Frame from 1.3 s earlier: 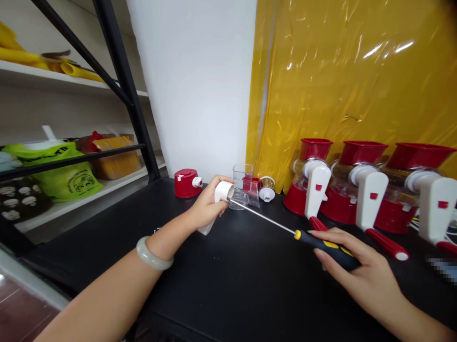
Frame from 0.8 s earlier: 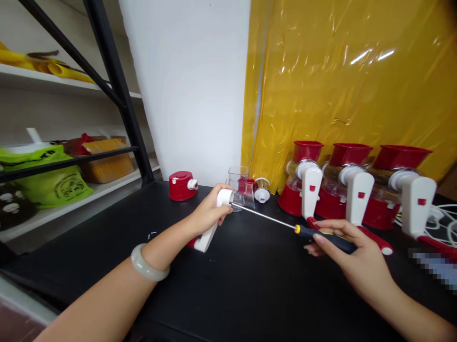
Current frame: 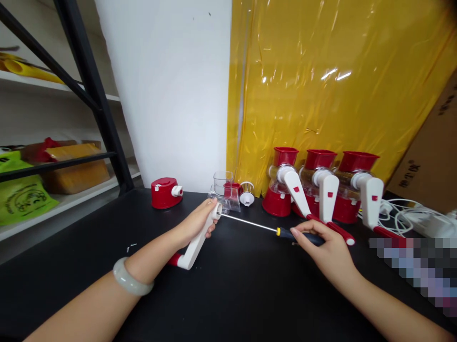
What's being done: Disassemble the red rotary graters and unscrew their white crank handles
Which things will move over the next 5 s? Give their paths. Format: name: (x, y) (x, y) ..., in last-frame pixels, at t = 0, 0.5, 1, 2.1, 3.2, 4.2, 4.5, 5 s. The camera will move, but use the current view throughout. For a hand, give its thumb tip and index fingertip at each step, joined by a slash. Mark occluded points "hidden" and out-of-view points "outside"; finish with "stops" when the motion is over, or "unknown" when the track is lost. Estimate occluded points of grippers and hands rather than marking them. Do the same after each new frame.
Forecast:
white crank handle with red grip: (199, 238) (198, 244) (199, 248) (196, 245) (227, 239) (224, 246) stops
black and yellow screwdriver: (278, 232) (282, 232) (285, 232) (274, 239) (308, 212) (298, 218) (296, 219) (294, 219)
left hand: (195, 203)/(192, 214) (198, 206)/(194, 217) (200, 209)/(197, 218) (196, 207)/(191, 218) (210, 194)/(208, 205) (209, 201)/(206, 211) stops
right hand: (268, 235)/(272, 241) (268, 231)/(273, 238) (271, 228)/(277, 235) (265, 233)/(263, 244) (308, 187)/(295, 200) (286, 202)/(289, 212) (289, 199)/(284, 213) (281, 204)/(287, 218)

